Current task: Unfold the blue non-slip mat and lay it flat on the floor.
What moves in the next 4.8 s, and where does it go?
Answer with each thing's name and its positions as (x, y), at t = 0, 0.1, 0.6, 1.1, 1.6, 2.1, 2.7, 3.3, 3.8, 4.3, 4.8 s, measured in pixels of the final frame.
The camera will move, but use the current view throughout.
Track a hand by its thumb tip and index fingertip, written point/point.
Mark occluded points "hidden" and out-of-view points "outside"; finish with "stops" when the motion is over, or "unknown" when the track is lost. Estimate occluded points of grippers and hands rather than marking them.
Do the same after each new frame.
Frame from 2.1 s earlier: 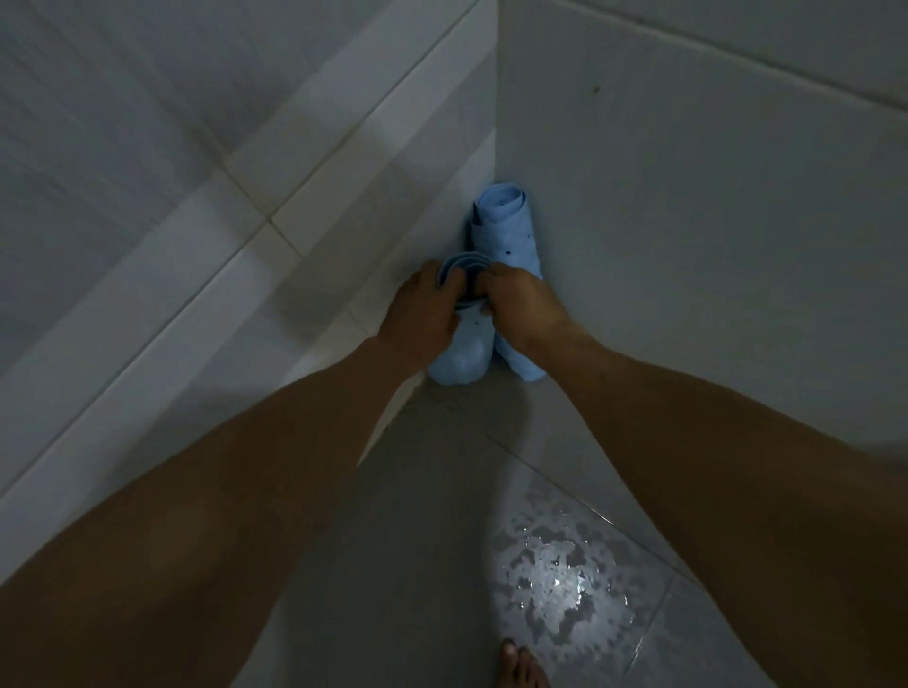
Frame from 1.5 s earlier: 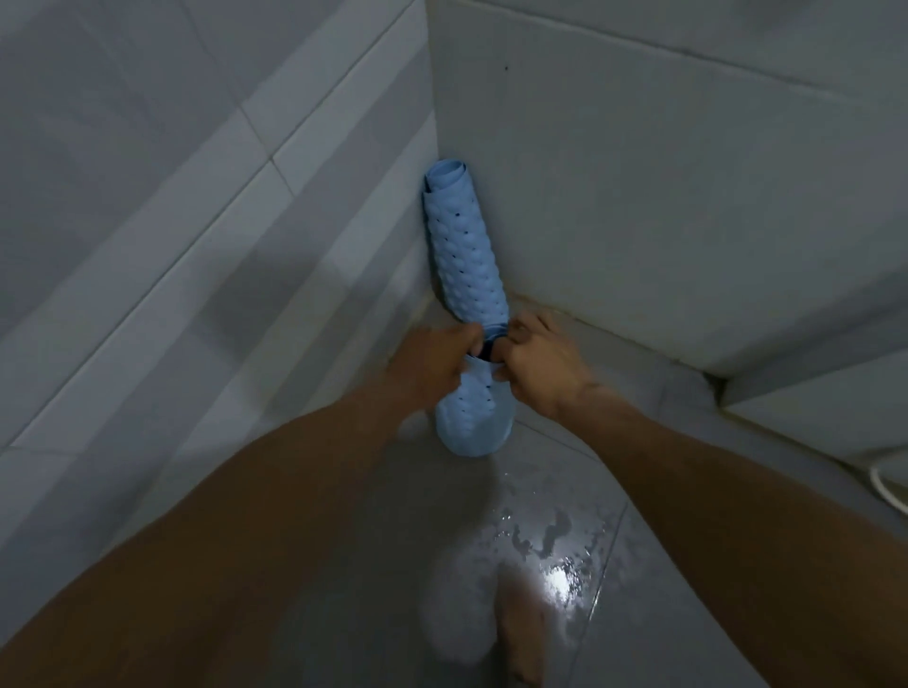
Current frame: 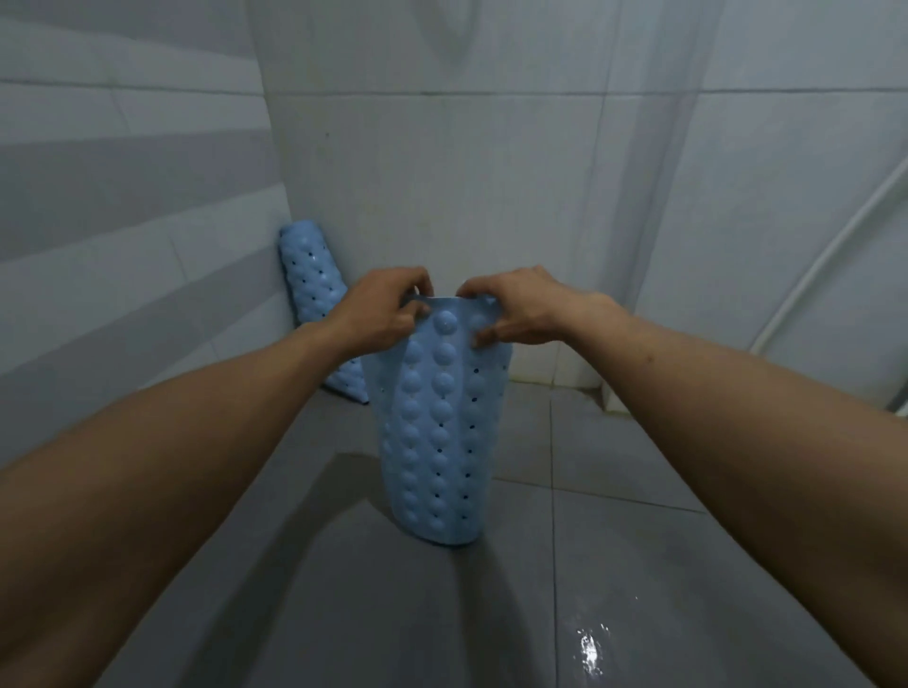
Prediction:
blue non-slip bath mat: (440, 423) (430, 418) (417, 398) (440, 392) (517, 500) (544, 576) (537, 593) (545, 607) (537, 604) (538, 597) (553, 566)
left hand: (426, 301)/(432, 295) (419, 294)/(427, 290) (358, 266)/(371, 259) (316, 237)/(322, 221) (396, 285)/(389, 288) (428, 414)/(426, 411) (411, 434)/(410, 431) (505, 513)/(479, 471) (526, 564)/(479, 513) (525, 555)/(488, 514) (532, 519)/(501, 483)
right hand: (470, 342)/(459, 303) (483, 354)/(474, 307) (511, 392)/(510, 349) (573, 326)/(575, 321) (601, 364)/(658, 359) (608, 445)/(648, 441) (640, 469)/(691, 483) (664, 482)/(685, 469) (747, 547)/(783, 538) (635, 563)/(653, 530) (635, 536)/(655, 510)

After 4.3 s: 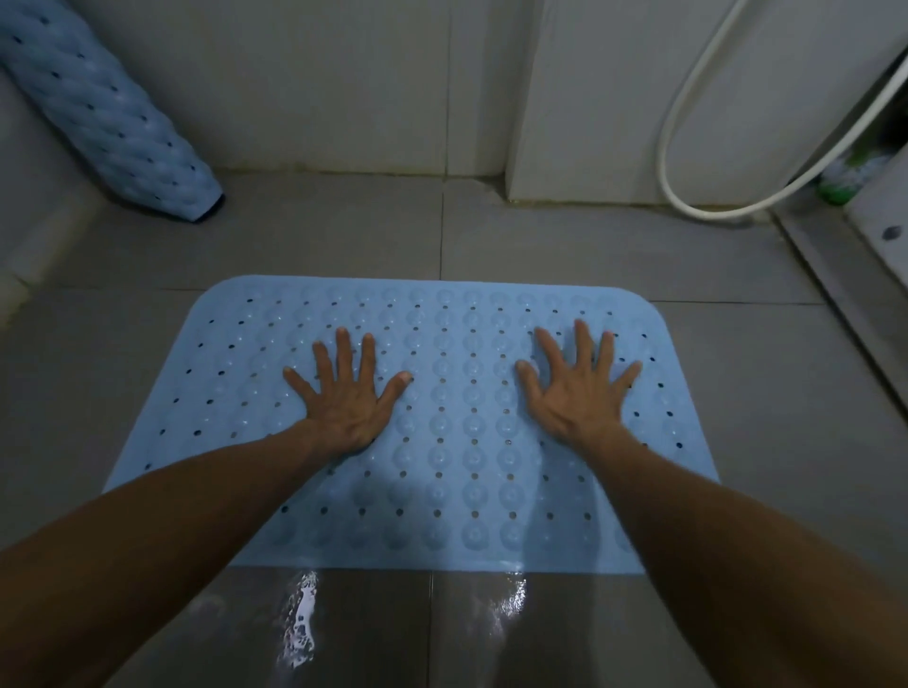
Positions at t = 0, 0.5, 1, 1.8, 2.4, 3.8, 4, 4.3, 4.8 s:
blue non-slip bath mat: (423, 409) (440, 376) (459, 358) (441, 353) stops
left hand: (402, 371)/(363, 334) (412, 331)/(377, 298) (422, 324)/(381, 291) (320, 284)/(298, 250) (321, 279)/(308, 251) (325, 280)/(312, 248) (341, 273)/(319, 249) (451, 289)/(426, 262) (550, 293)/(521, 261)
right hand: (523, 360)/(546, 325) (527, 333)/(552, 304) (526, 320)/(547, 293) (360, 274)/(371, 242) (343, 274)/(363, 249) (354, 270)/(382, 247) (373, 267)/(394, 246) (502, 274)/(515, 249) (596, 294)/(608, 268)

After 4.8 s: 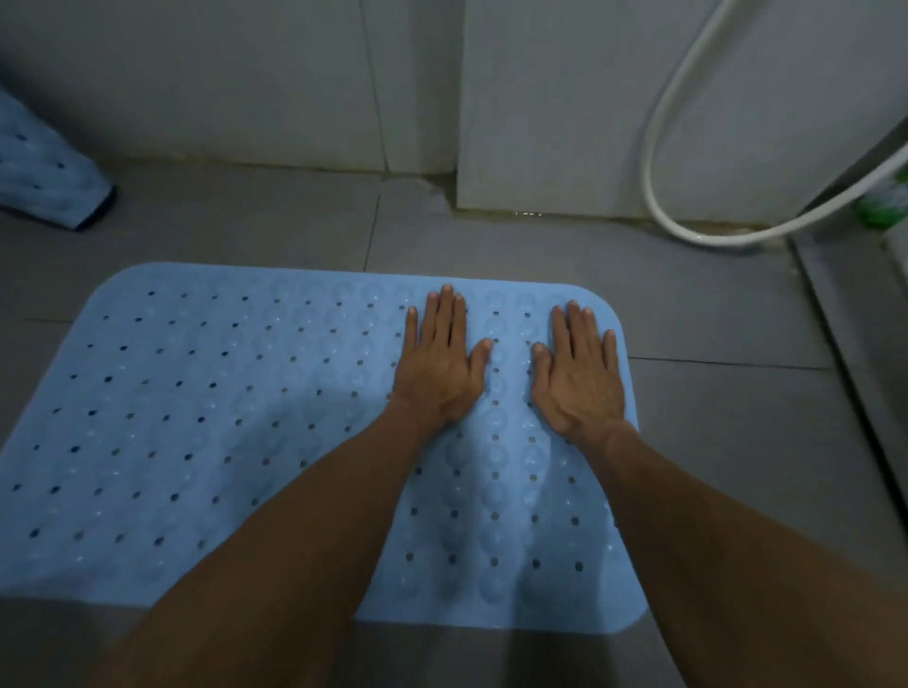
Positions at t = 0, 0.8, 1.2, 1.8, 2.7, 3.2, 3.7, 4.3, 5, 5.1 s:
left hand: (483, 343)/(454, 297) (481, 337)/(454, 293) (485, 340)/(455, 296) (484, 333)/(456, 295) (280, 441)/(253, 391) (282, 436)/(252, 384) (285, 436)/(257, 384) (271, 434)/(251, 385) outside outside
right hand: (541, 346)/(564, 309) (523, 327)/(552, 285) (522, 327)/(547, 288) (518, 322)/(549, 284) (328, 439)/(370, 387) (335, 434)/(372, 383) (336, 435)/(371, 383) (329, 432)/(367, 382) (78, 223)/(100, 172) outside

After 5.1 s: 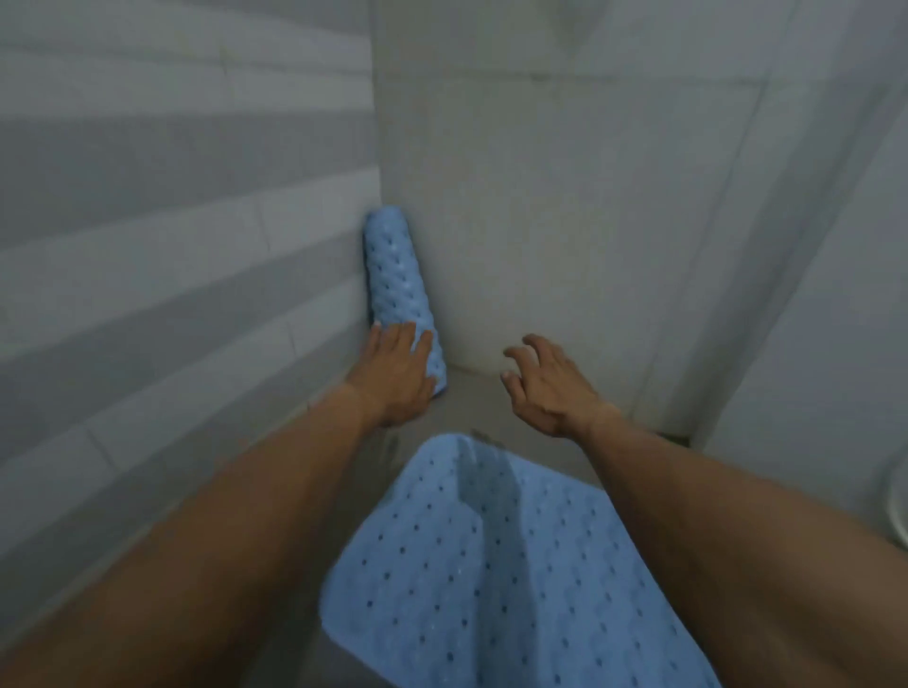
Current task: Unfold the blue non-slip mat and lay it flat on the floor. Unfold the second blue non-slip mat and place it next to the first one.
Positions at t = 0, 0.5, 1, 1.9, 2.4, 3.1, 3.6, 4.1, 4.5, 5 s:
blue non-slip bath mat: (403, 295) (403, 295) (385, 309) (424, 307) (550, 405) (572, 388) (533, 404) (547, 522) (514, 544) (484, 553)
left hand: (431, 374)/(423, 325) (384, 230)/(377, 177) (378, 257)/(372, 219) (449, 242)/(434, 223) (591, 314)/(582, 290) (563, 297)/(544, 280) (509, 305)/(504, 290) (532, 358)/(520, 333) (443, 395)/(427, 363) (401, 376)/(395, 352)
right hand: (507, 372)/(511, 350) (425, 202)/(429, 189) (396, 243)/(385, 211) (463, 243)/(484, 214) (611, 306)/(635, 304) (630, 360)/(672, 337) (646, 359)/(659, 345) (784, 476)/(750, 409) (837, 500)/(781, 413) (769, 421)/(823, 460)

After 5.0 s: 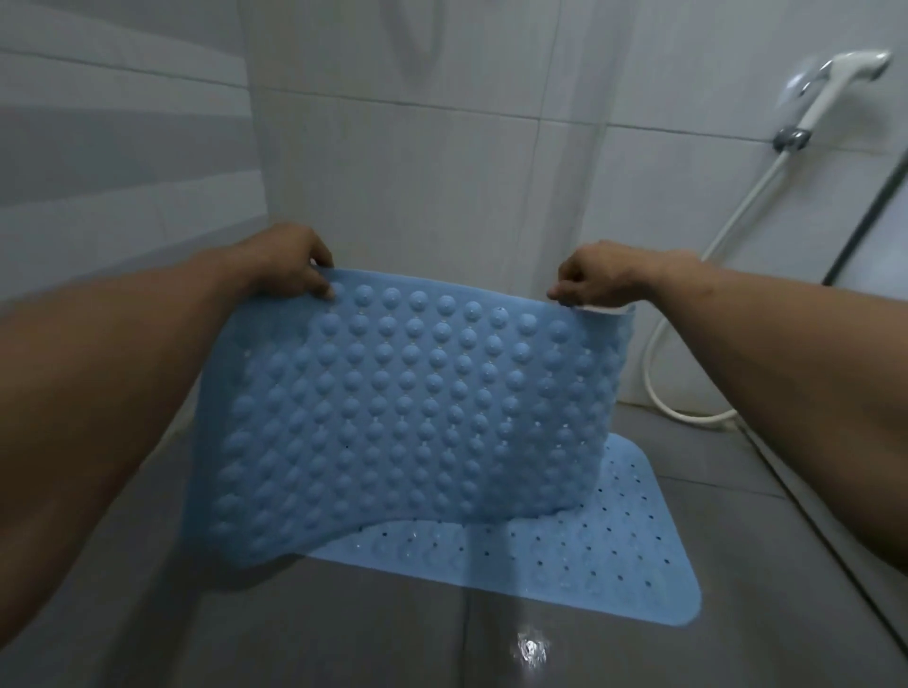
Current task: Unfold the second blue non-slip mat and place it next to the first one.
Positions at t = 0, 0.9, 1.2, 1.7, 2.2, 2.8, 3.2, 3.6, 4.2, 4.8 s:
blue non-slip bath mat: (404, 411) (420, 452) (444, 645) (478, 678) outside outside outside outside outside outside
left hand: (332, 297)/(323, 284) (349, 303)/(334, 293) (355, 423)/(345, 411) (375, 523)/(347, 512) (416, 566)/(389, 515) (406, 622)/(389, 561) (395, 662)/(378, 592) (398, 653)/(386, 584) (394, 656)/(381, 589) (377, 652)/(368, 585)
right hand: (547, 292)/(573, 308) (556, 347)/(621, 340) (582, 463)/(635, 458) (564, 545)/(603, 528) (547, 580)/(563, 533) (556, 649)/(585, 591) outside/(589, 629) outside/(589, 626) (553, 681)/(585, 620) (542, 678)/(571, 620)

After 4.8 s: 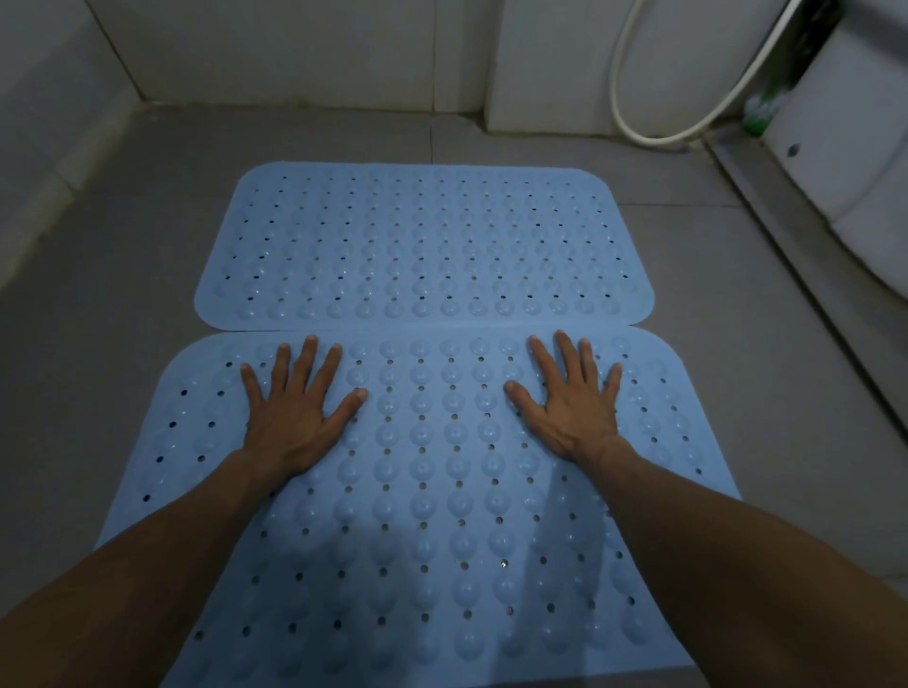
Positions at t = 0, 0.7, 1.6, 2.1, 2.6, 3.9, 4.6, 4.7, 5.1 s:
blue non-slip bath mat: (426, 482) (456, 476) stops
left hand: (354, 391)/(331, 343) (323, 385)/(304, 343) (296, 380)/(274, 333) (299, 383)/(275, 339) (301, 385)/(277, 338) (303, 386)/(282, 344) (481, 375)/(450, 336) (510, 369)/(476, 330) (536, 377)/(503, 340)
right hand: (513, 382)/(537, 337) (448, 380)/(476, 339) (335, 372)/(354, 332) (341, 370)/(369, 327) (342, 371)/(370, 327) (342, 370)/(371, 329) (540, 351)/(545, 314) (558, 356)/(561, 318) (567, 372)/(575, 337)

